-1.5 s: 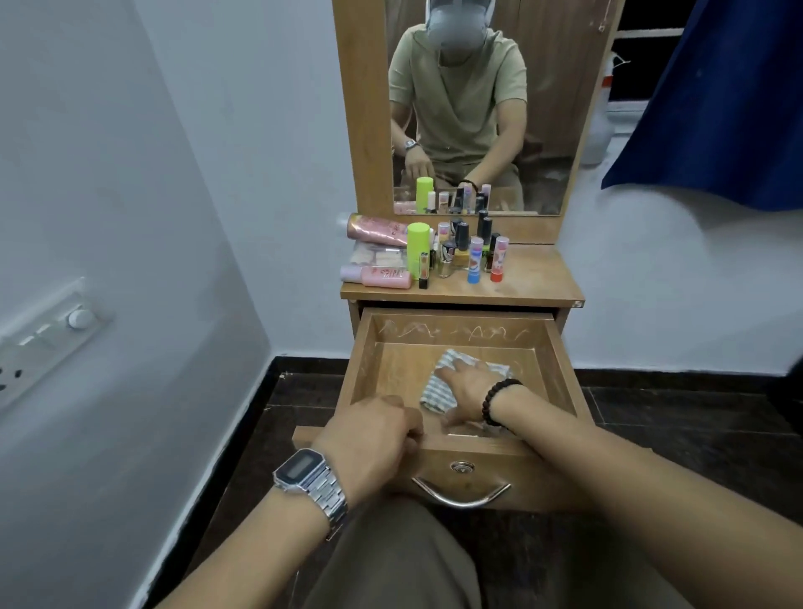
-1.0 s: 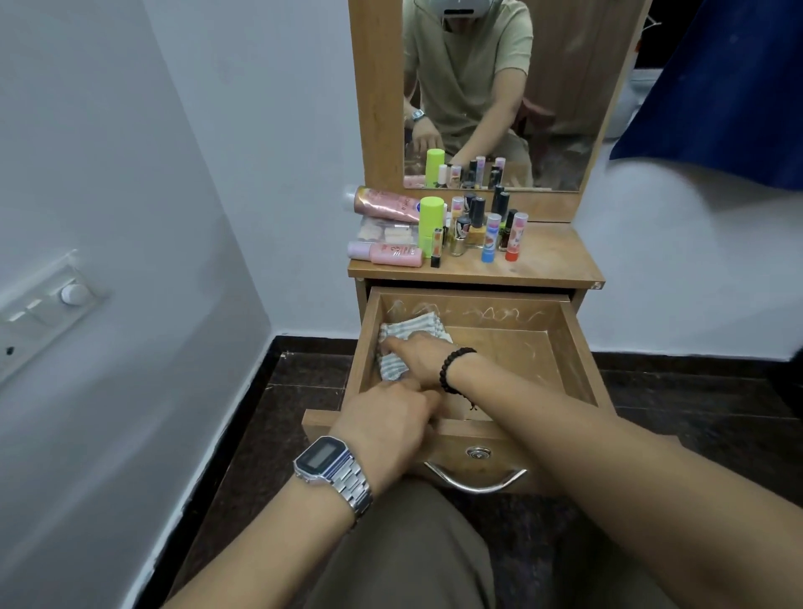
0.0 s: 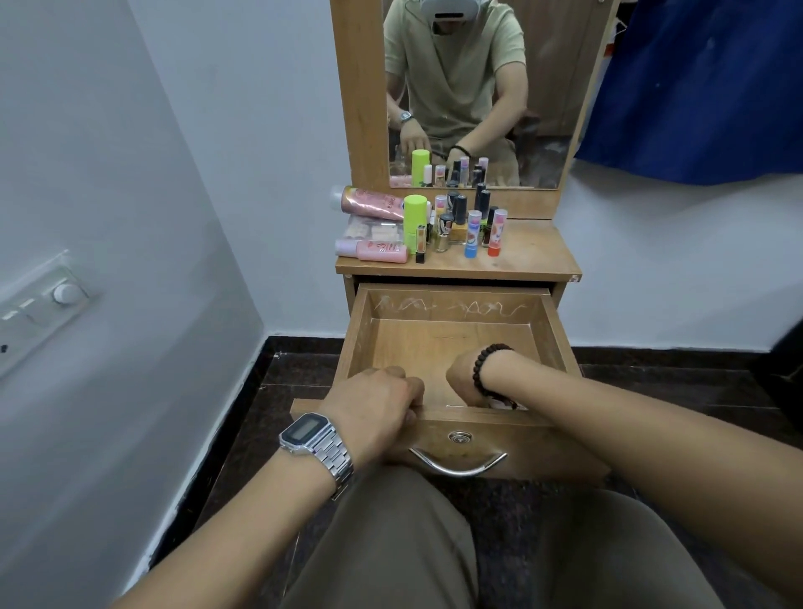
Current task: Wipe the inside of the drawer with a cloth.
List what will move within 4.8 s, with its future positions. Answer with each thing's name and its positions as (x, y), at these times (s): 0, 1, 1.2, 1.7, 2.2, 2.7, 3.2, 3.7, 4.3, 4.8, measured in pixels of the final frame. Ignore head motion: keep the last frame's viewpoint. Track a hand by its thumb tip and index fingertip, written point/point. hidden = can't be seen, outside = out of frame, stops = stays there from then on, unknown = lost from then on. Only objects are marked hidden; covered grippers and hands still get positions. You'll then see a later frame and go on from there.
green and white checked cloth: (499, 403) (364, 374) (365, 355) (364, 367) (372, 367) (380, 368) (376, 328) (378, 318) (382, 340) (376, 327)
left hand: (416, 398)/(420, 392) (353, 396)/(346, 396) (353, 396)/(341, 401) (352, 393)/(334, 404) (355, 394)/(344, 394) (356, 393)/(336, 393) stops
right hand: (483, 389)/(492, 400) (354, 382)/(350, 384) (342, 348)/(352, 345) (315, 360)/(335, 378) (357, 322)/(372, 338) (370, 330)/(379, 347) (382, 311)/(382, 314) (386, 299)/(386, 299) (383, 374)/(376, 346) (392, 326)/(382, 304)

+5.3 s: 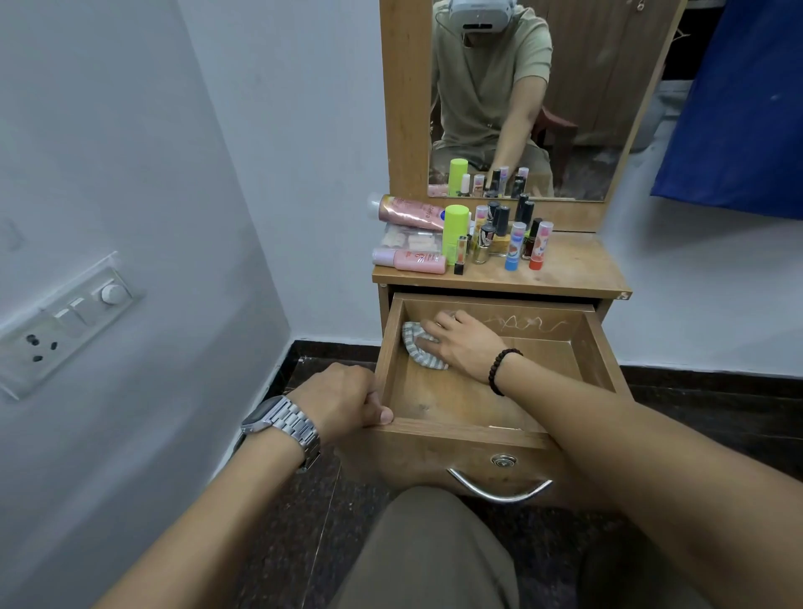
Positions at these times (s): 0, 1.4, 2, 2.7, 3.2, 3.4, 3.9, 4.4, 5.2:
green and white checked cloth: (422, 347) (550, 343) (556, 357) (554, 352) (514, 346) (541, 352) (509, 327) (415, 333) (405, 405)
left hand: (394, 409)/(372, 410) (397, 408)/(375, 406) (398, 411)/(386, 415) (396, 409)/(387, 413) (396, 409)/(389, 414) (396, 412)/(386, 416) stops
right hand: (451, 357)/(429, 346) (554, 343)/(557, 340) (575, 366)/(567, 349) (564, 347)/(563, 343) (524, 343)/(517, 356) (542, 355)/(533, 357) (512, 312)/(510, 316) (404, 301)/(408, 318) (406, 406)/(412, 419)

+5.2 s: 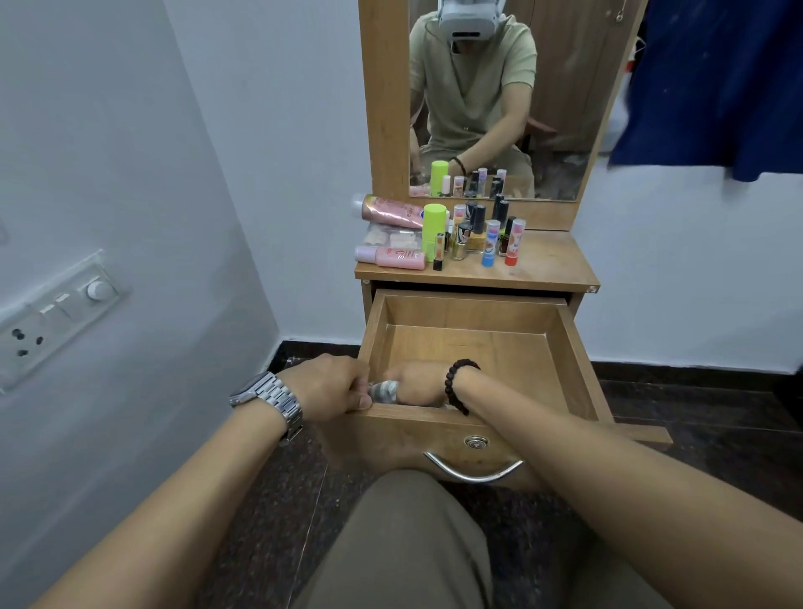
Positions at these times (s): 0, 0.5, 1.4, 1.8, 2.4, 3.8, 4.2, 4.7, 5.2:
green and white checked cloth: (384, 392) (474, 322) (570, 386) (480, 368) (413, 342) (400, 368) (404, 355) (406, 392) (381, 393)
left hand: (372, 399)/(358, 402) (370, 397)/(357, 399) (372, 396)/(356, 398) (376, 388)/(354, 397) (356, 372)/(360, 355) stops
right hand: (386, 393)/(390, 404) (492, 320)/(477, 322) (597, 383)/(583, 397) (526, 368)/(478, 363) (399, 369)/(404, 332) (381, 372)/(389, 347) (387, 359)/(392, 334) (404, 382)/(382, 375) (397, 399)/(387, 414)

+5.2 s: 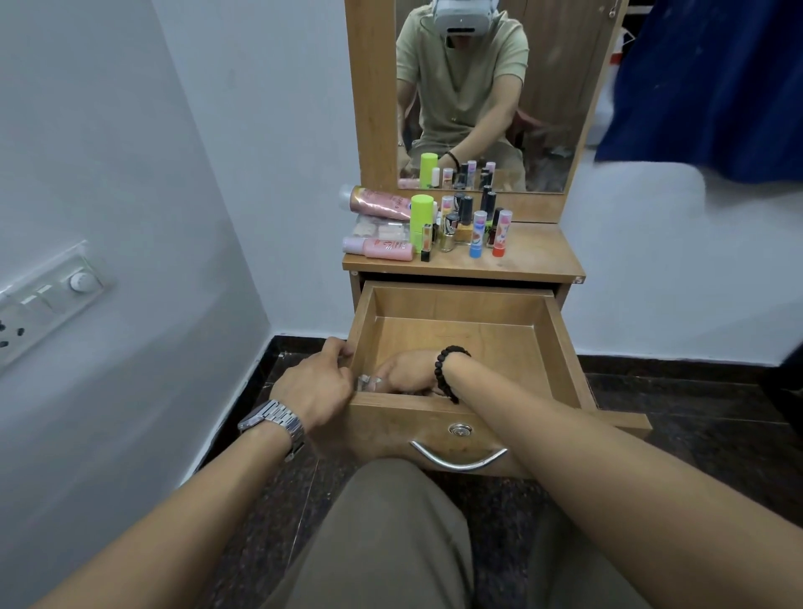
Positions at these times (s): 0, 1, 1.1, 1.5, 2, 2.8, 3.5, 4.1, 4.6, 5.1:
green and white checked cloth: (368, 383) (508, 351) (522, 366) (511, 348) (506, 385) (496, 385) (486, 385) (349, 305) (345, 338) (359, 351)
left hand: (343, 365)/(349, 346) (338, 365)/(348, 347) (339, 365)/(348, 347) (341, 364)/(350, 346) (340, 366)/(349, 349) (344, 367)/(349, 351) (340, 362)/(348, 348) (341, 365)/(338, 336) (330, 372)/(347, 363) (357, 356)/(345, 348)
right hand: (384, 390)/(374, 404) (525, 358)/(535, 354) (528, 372)/(550, 362) (533, 352)/(530, 338) (526, 375)/(523, 371) (359, 377)/(371, 409) (493, 394)/(505, 413) (353, 305)/(349, 311) (343, 365)/(335, 364) (462, 413)/(456, 409)

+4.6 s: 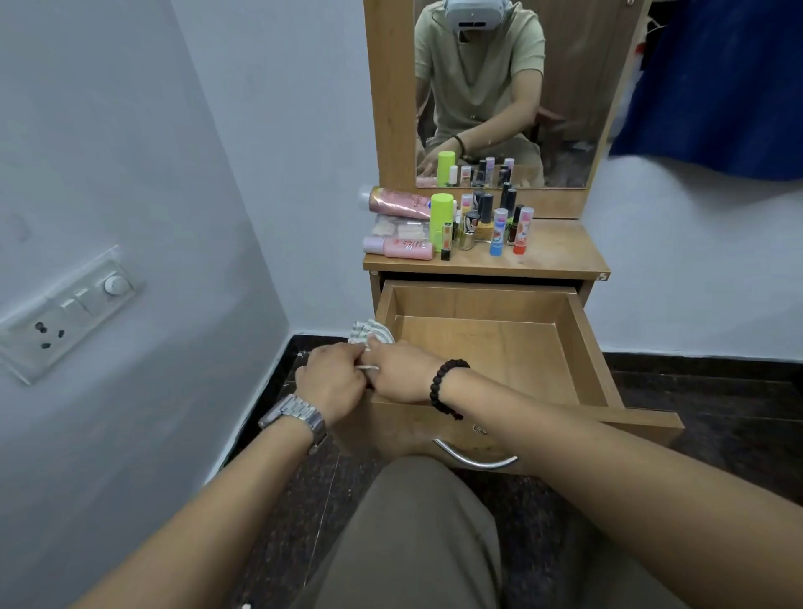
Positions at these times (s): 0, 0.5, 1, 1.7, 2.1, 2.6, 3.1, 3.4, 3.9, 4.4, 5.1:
green and white checked cloth: (369, 338) (382, 351) (393, 379) (624, 402) (567, 408) (561, 340) (558, 385) (489, 339) (408, 331) (426, 376) (549, 333)
left hand: (355, 372)/(370, 363) (380, 356)/(367, 348) (385, 367)/(370, 376) (616, 408)/(579, 399) (561, 413)/(551, 379) (499, 399)/(481, 399) (495, 398)/(474, 401) (492, 396)/(473, 399) (486, 394)/(462, 406) (491, 414)/(496, 395) (539, 334)/(537, 328)
right hand: (368, 365)/(358, 364) (488, 412)/(481, 409) (532, 347)/(505, 348) (568, 326)/(546, 314) (565, 407)/(540, 381) (577, 338)/(566, 318) (568, 366)/(574, 365) (493, 341)/(490, 318) (424, 351)/(398, 331) (457, 382)/(444, 386) (589, 308)/(555, 310)

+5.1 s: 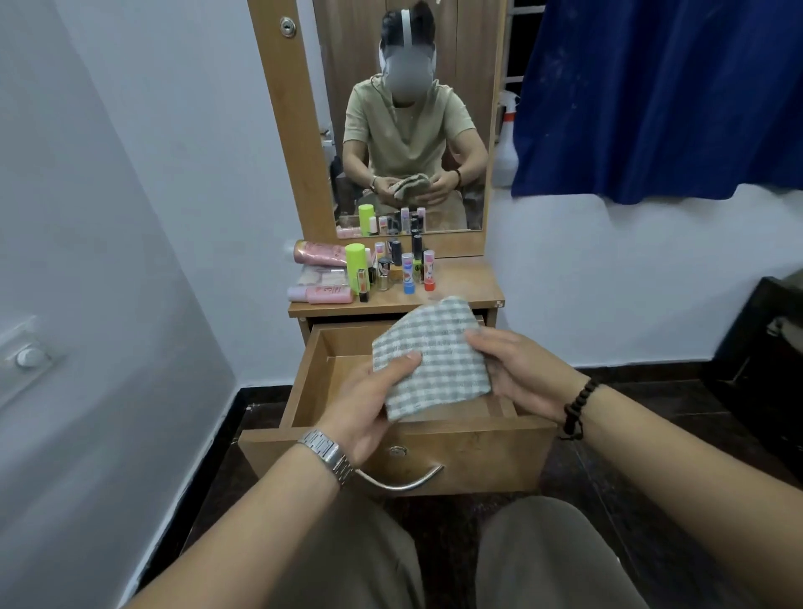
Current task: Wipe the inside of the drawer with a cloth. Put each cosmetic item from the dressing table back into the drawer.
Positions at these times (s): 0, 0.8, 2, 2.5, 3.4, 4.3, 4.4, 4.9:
green and white checked cloth: (430, 358) (464, 254) (463, 261) stops
pink Vaseline lotion tube: (319, 254) (319, 254) (319, 254) (319, 254) (324, 256) (408, 319) (437, 321) (454, 344)
white cotton swab: hidden (418, 402) (410, 391) (315, 281) hidden hidden hidden hidden
left hand: (421, 360)/(426, 355) (443, 394)/(436, 396) (435, 389)/(437, 399) (330, 277)/(336, 275) (303, 261)/(308, 239) (374, 361)/(362, 321) (403, 366)/(391, 323) (311, 260)/(292, 256)
right hand: (463, 334)/(441, 338) (488, 260)/(482, 256) (441, 327)/(442, 294) (415, 374)/(415, 338) (407, 388)/(408, 344) (379, 361)/(392, 323) (392, 345)/(397, 327) (426, 365)/(432, 352)

